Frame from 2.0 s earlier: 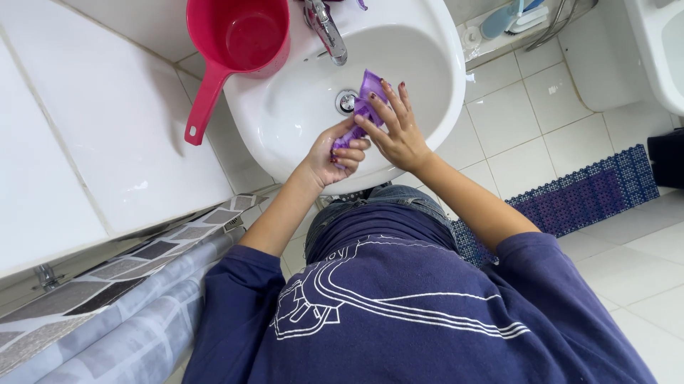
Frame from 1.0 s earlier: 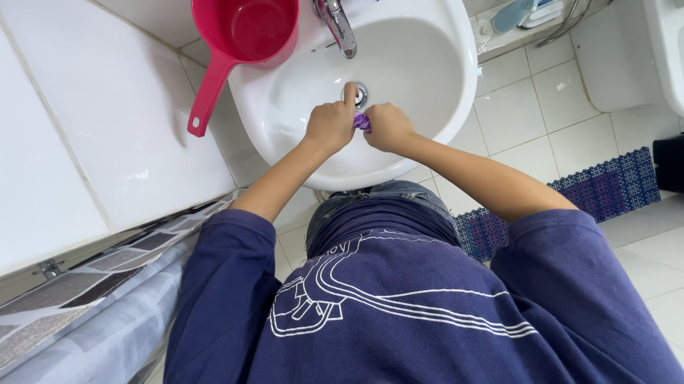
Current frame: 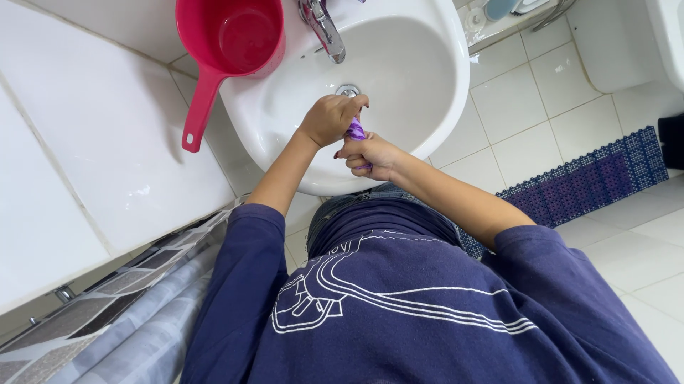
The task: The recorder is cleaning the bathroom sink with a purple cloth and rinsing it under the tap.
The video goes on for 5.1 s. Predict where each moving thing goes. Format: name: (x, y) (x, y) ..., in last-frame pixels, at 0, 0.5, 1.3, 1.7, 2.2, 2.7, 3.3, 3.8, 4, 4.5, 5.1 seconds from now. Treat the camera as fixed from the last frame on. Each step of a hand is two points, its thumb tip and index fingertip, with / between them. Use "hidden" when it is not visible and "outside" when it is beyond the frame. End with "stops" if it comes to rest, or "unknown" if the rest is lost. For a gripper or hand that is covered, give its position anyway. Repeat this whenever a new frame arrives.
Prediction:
purple striped cloth: (356, 130) (354, 131) (350, 99) (347, 140) (352, 129) (354, 123) (357, 132) (355, 140) (351, 133) (364, 98) (394, 87)
left hand: (358, 114)/(363, 104) (356, 110)/(362, 101) (358, 128)/(351, 130) (373, 144)/(363, 146) (368, 152)/(361, 123) (344, 118)/(347, 70) (351, 116)/(365, 97) (343, 138)/(354, 112) (349, 147)/(343, 119) (335, 94)/(336, 101) (360, 108)/(357, 82)
right hand: (339, 155)/(358, 143) (336, 151)/(354, 143) (356, 119)/(331, 99) (357, 122)/(353, 113) (364, 115)/(363, 108) (362, 127)/(367, 127) (346, 145)/(349, 149) (354, 153)/(360, 142) (368, 135)/(364, 124) (376, 114)/(376, 89) (394, 91)/(394, 76)

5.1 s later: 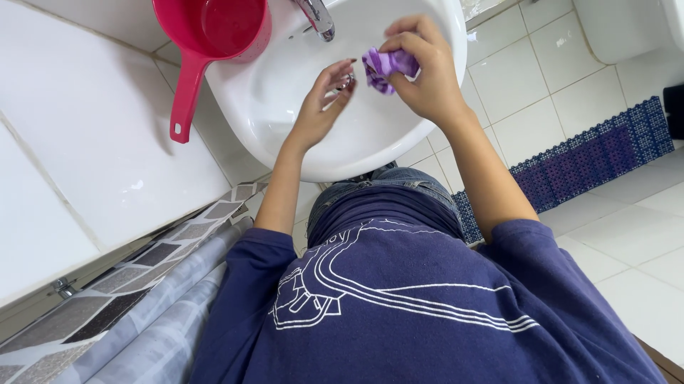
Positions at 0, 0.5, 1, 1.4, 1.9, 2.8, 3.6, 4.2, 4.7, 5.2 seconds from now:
purple striped cloth: (387, 68) (382, 73) (397, 86) (378, 73) (395, 77) (388, 86) (383, 73) (380, 82) (403, 82) (407, 109)
left hand: (353, 92)/(349, 65) (354, 85)/(355, 86) (306, 68)/(311, 80) (342, 61)/(352, 60) (341, 72)/(333, 55) (321, 93)/(312, 76) (300, 94)/(289, 83) (282, 68)/(272, 83) (374, 107)/(350, 63) (393, 107)/(396, 84)
right hand: (386, 72)/(385, 56) (418, 47)/(422, 47) (489, 50)/(495, 53) (398, 106)/(401, 68) (494, 39)/(480, 41) (447, 76)/(460, 19) (471, 45)/(477, 37) (474, 24)/(474, 27) (417, 66)/(431, 26) (435, 85)/(450, 54)

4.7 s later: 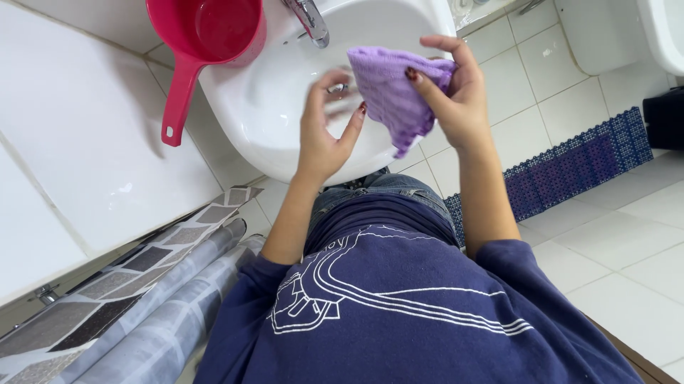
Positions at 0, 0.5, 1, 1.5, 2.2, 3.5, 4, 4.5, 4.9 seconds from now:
purple striped cloth: (398, 94) (400, 118) (416, 62) (336, 148) (311, 70) (295, 163) (430, 68) (465, 65) (452, 81)
left hand: (369, 117)/(346, 74) (386, 116)/(390, 94) (335, 123)/(315, 98) (272, 146)/(273, 131) (243, 167)/(238, 151) (251, 157)/(248, 143) (297, 148)/(301, 132) (298, 141)/(300, 125) (299, 150)/(301, 136)
right hand: (412, 79)/(425, 41) (428, 97)/(443, 68) (402, 94)/(397, 69) (329, 159)/(326, 149) (275, 64)/(313, 45) (310, 192)/(279, 162) (419, 118)/(417, 82) (429, 92)/(488, 52) unknown

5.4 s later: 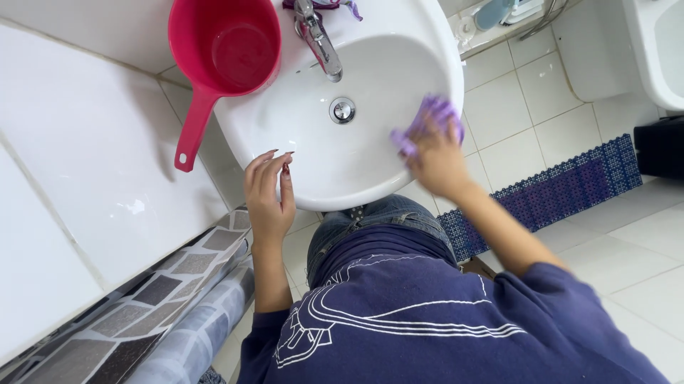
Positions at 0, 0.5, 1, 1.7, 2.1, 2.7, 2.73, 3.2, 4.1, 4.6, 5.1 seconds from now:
purple striped cloth: (430, 126) (272, 120) (394, 78) (349, 104) (284, 157) (281, 146) (287, 153) (321, 136) (291, 164) (404, 95) (399, 120)
left hand: (287, 170)/(289, 158) (236, 189)/(230, 171) (237, 175)/(206, 164) (255, 165)/(214, 161) (246, 164)/(214, 156) (235, 162)/(213, 152) (235, 160)/(211, 151) (239, 153)/(203, 154) (238, 155)/(205, 152) (241, 156)/(209, 151) (243, 150)/(211, 143)
right hand: (397, 156)/(390, 131) (239, 144)/(267, 108) (379, 124)/(371, 86) (352, 127)/(344, 101) (297, 184)/(288, 170) (290, 175)/(286, 160) (299, 179)/(295, 163) (327, 159)/(327, 123) (301, 189)/(302, 168) (409, 108)/(407, 67) (396, 138)/(438, 105)

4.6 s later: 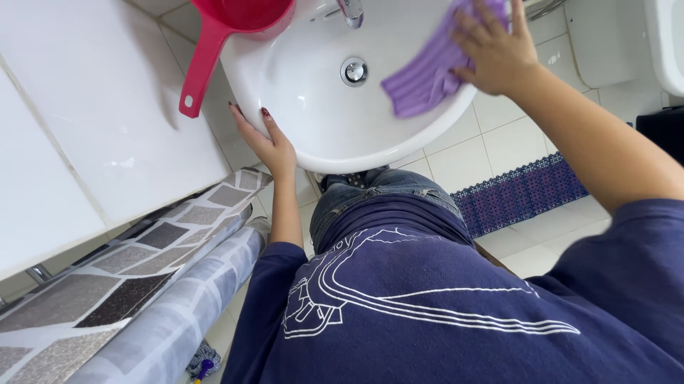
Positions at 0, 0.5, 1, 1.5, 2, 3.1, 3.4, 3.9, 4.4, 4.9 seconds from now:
purple striped cloth: (444, 62) (435, 88) outside (449, 74) hidden hidden (439, 21) (298, 134) (358, 152) (309, 99)
left hand: (265, 115)/(231, 106) (268, 108)/(234, 97) (268, 113)/(236, 101) (269, 112)/(238, 99) (269, 115)/(239, 104) (266, 115)/(237, 103) (266, 119)/(237, 107) (257, 138)/(234, 121) (246, 165)/(232, 152) (250, 170)/(237, 155)
right hand: (447, 76)/(450, 31) (429, 108)/(479, 75) outside (460, 82)/(492, 55) unknown

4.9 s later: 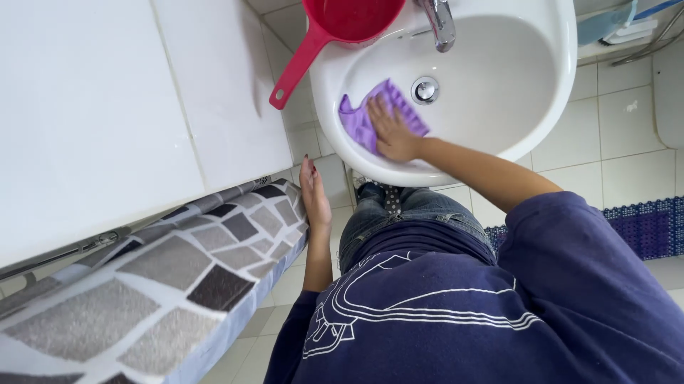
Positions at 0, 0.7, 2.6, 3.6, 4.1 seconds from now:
purple striped cloth: (381, 117) (445, 133) (509, 94) (511, 34) (529, 122)
left hand: (315, 172)/(305, 156) (315, 163)/(301, 146) (394, 143)/(378, 118) (407, 153)/(402, 121) (402, 149)/(398, 116)
right hand: (377, 141)/(371, 100) (435, 157)/(442, 124) (544, 79)/(539, 88) (490, 53)/outside (531, 138)/(570, 118)

